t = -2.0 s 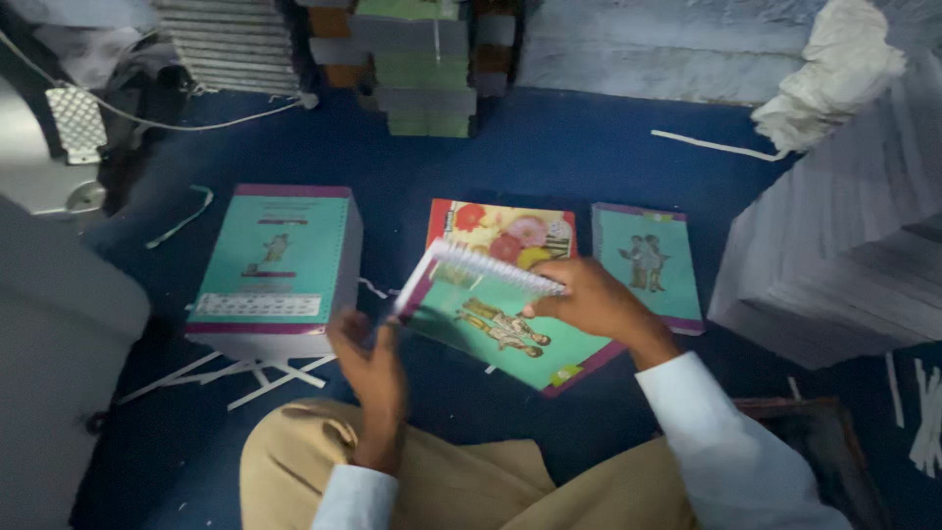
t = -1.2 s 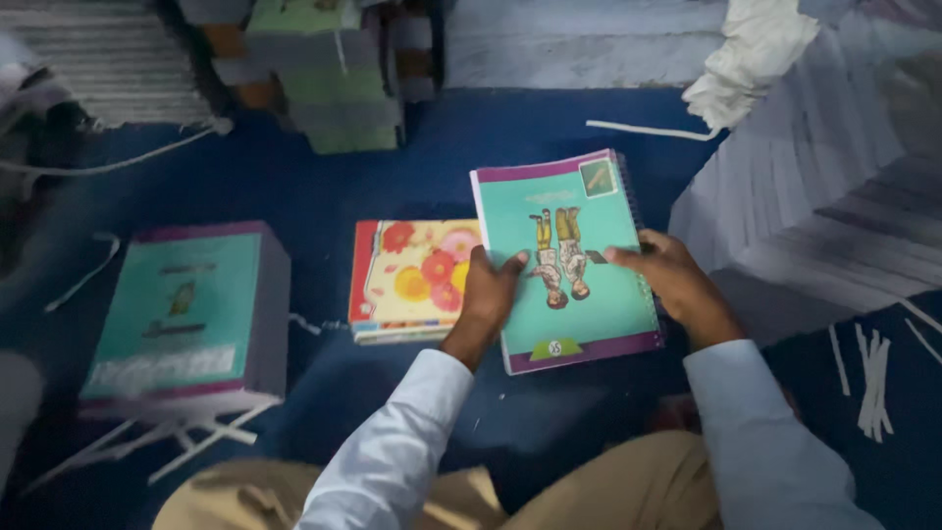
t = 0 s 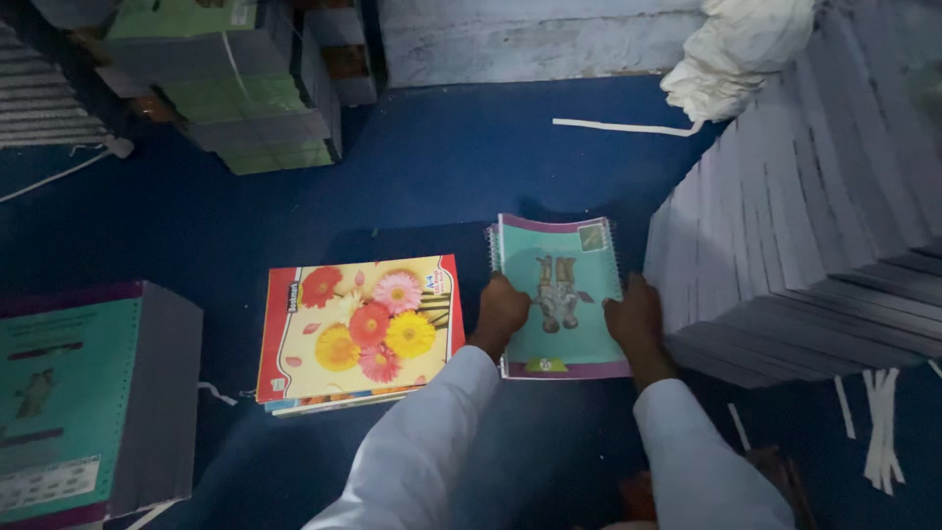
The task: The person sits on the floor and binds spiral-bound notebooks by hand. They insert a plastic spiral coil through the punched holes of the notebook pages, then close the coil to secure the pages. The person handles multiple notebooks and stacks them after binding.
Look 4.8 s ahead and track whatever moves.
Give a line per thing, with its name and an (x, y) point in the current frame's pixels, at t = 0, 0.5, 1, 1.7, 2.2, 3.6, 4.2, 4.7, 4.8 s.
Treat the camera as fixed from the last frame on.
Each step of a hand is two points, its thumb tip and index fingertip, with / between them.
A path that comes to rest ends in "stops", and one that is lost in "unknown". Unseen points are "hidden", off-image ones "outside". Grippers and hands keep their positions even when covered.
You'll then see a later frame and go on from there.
left hand: (522, 296)/(508, 285) (540, 294)/(508, 283) (519, 308)/(507, 293) (515, 310)/(506, 287) (512, 312)/(507, 282) (506, 310)/(508, 282) (508, 302)/(498, 262) (467, 307)/(450, 274) (446, 312)/(430, 278)
right hand: (608, 302)/(628, 282) (612, 301)/(623, 291) (614, 303)/(627, 283) (594, 300)/(611, 279) (595, 299)/(611, 275) (591, 301)/(598, 277) (555, 323)/(560, 306) (516, 320)/(523, 283) (500, 325)/(508, 284)

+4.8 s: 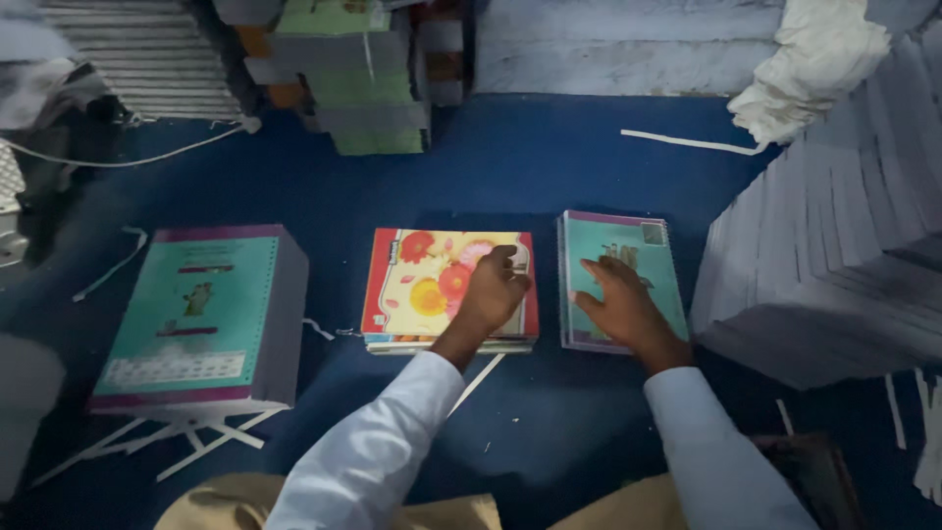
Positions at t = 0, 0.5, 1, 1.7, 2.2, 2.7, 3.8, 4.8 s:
left hand: (528, 276)/(514, 247) (441, 319)/(433, 296) (371, 322)/(370, 305) (242, 416)/(249, 355) (239, 401)/(248, 354) (236, 406)/(250, 358) (237, 402)/(246, 365) (243, 398)/(243, 374)
right hand: (574, 294)/(583, 259) (514, 336)/(513, 302) (500, 345)/(494, 313) (495, 351)/(490, 315) (493, 352)/(492, 314) (493, 357)/(491, 317) (495, 359)/(495, 316) (338, 399)/(337, 379)

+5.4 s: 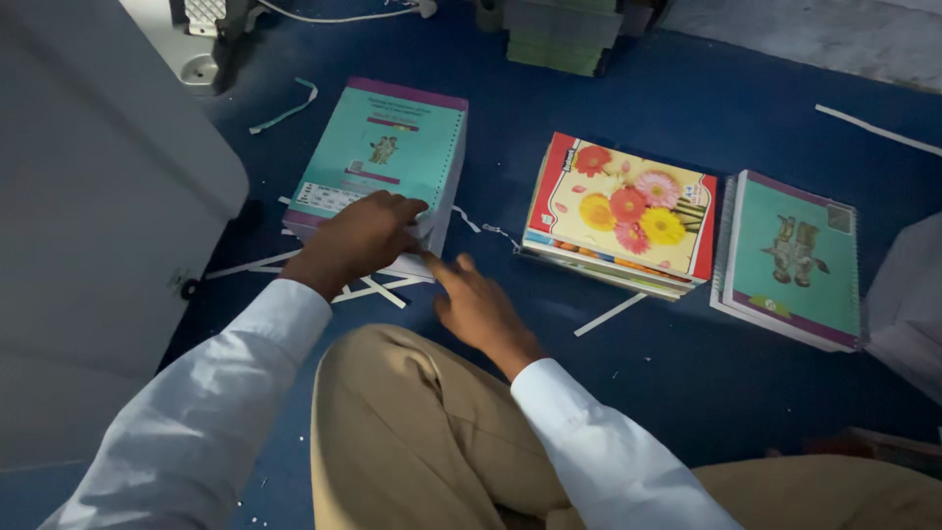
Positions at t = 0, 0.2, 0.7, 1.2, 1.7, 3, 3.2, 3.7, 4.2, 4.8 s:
teal unbound punched notebook: (381, 153) (380, 153) (380, 151) (381, 150) (379, 153) (374, 150) (392, 148) (492, 160) (603, 207) (686, 178)
left hand: (413, 243)/(423, 206) (414, 244)/(423, 208) (401, 252)/(424, 208) (397, 247)/(423, 184) (399, 254)/(410, 184) (377, 207)/(377, 198) (383, 204)/(384, 198) (432, 208)/(442, 202) (526, 237)/(530, 226) (591, 192)/(592, 166)
right hand: (440, 302)/(428, 254) (437, 298)/(423, 252) (434, 296)/(425, 248) (438, 236)/(440, 240) (425, 226)/(431, 242) (433, 186)/(433, 207) (451, 167)/(445, 176) (661, 108)/(608, 133) (681, 218)/(673, 202) (745, 215)/(763, 187)

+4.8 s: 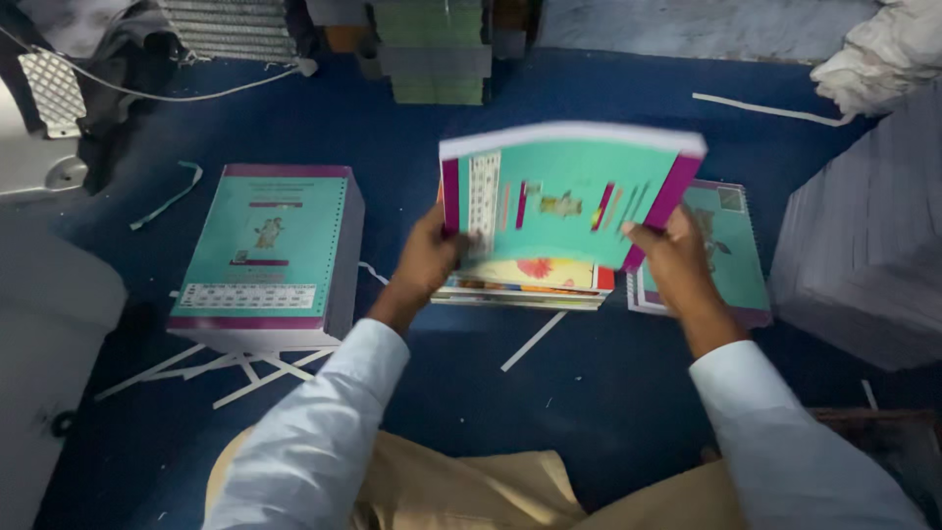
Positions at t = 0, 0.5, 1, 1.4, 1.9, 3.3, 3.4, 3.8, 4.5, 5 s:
teal unbound punched notebook: (562, 203) (565, 216) (563, 212) (563, 210) (564, 214) (557, 217) (560, 212) (546, 222) (532, 249) (548, 231)
left hand: (476, 234)/(474, 208) (477, 235)/(464, 196) (472, 213)/(463, 193) (479, 212)/(463, 183) (475, 211)/(466, 192) (483, 225)/(476, 201) (473, 248)/(479, 215) (456, 214)/(480, 226) (481, 234)/(513, 236) (483, 223)/(497, 210)
right hand: (625, 227)/(634, 197) (640, 234)/(648, 198) (639, 223)/(637, 200) (636, 226)/(635, 204) (629, 226)/(630, 201) (565, 208)/(562, 181) (569, 206)/(564, 185) (582, 206)/(546, 189) (582, 242)/(557, 225) (615, 214)/(646, 175)

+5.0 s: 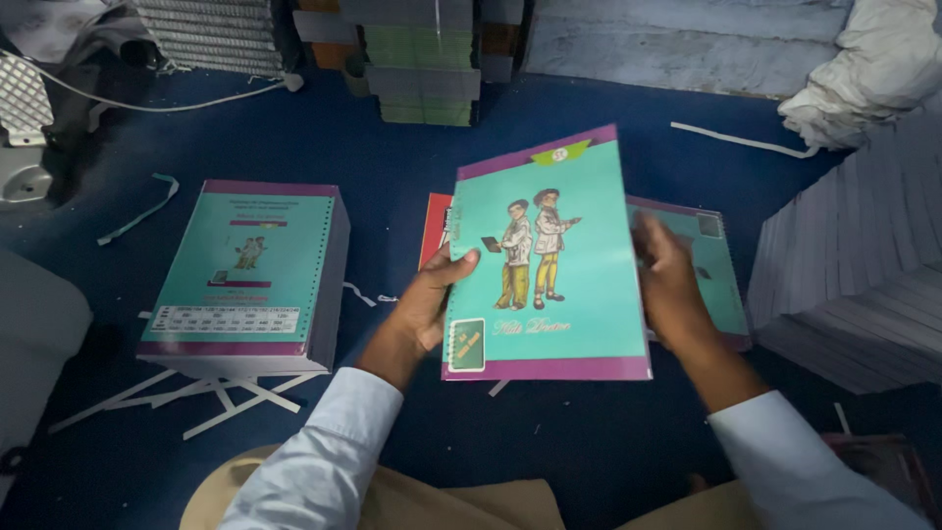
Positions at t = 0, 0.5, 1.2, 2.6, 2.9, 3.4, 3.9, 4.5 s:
teal unbound punched notebook: (545, 261) (543, 268) (575, 207) (584, 203) (588, 201) (584, 207) (585, 203) (547, 188)
left hand: (479, 253)/(492, 238) (482, 259)/(490, 243) (508, 216)/(501, 184) (515, 223)/(500, 203) (515, 222)/(501, 205) (515, 223)/(493, 201) (513, 225)/(496, 205) (520, 241)/(507, 233)
right hand: (613, 246)/(643, 207) (662, 222)/(601, 244) (612, 216)/(615, 168) (613, 223)/(631, 187) (615, 221)/(633, 185) (611, 226)/(621, 198) (611, 226)/(627, 192) (592, 171)/(597, 129)

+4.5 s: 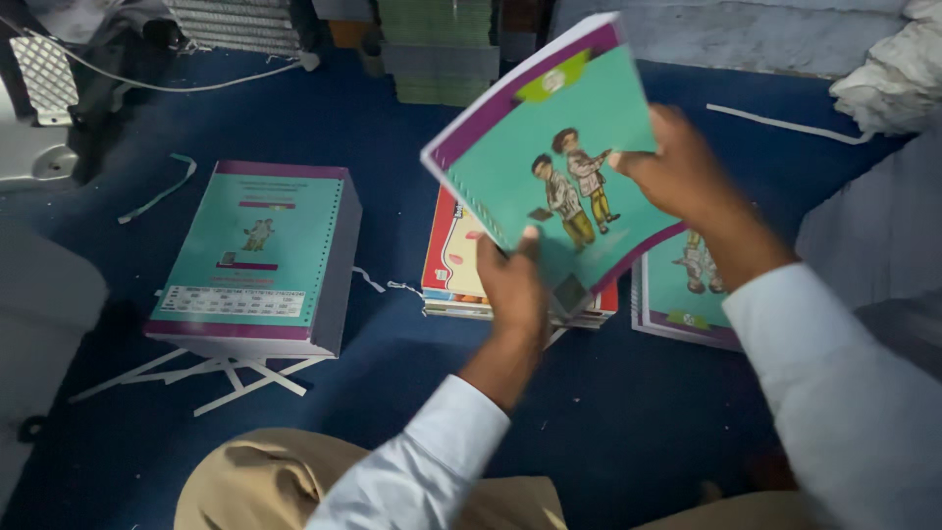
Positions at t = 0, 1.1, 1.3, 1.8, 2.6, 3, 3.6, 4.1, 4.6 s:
teal unbound punched notebook: (562, 174) (544, 257) (544, 259) (544, 261) (543, 262) (539, 261) (546, 265) stops
left hand: (532, 229)/(519, 221) (549, 299)/(535, 295) (548, 300)/(535, 295) (549, 324)/(560, 325) (458, 264)/(462, 267) (483, 280)/(487, 268) (520, 294)/(517, 251) (530, 295)/(533, 259) (594, 332)/(586, 292)
right hand: (611, 156)/(618, 112) (541, 224)/(515, 169) (541, 228)/(515, 173) (538, 225)/(529, 224) (563, 262)/(558, 240) (594, 318)/(590, 287) (633, 302)/(635, 266) (893, 327)/(882, 309) (941, 489)/(922, 482)

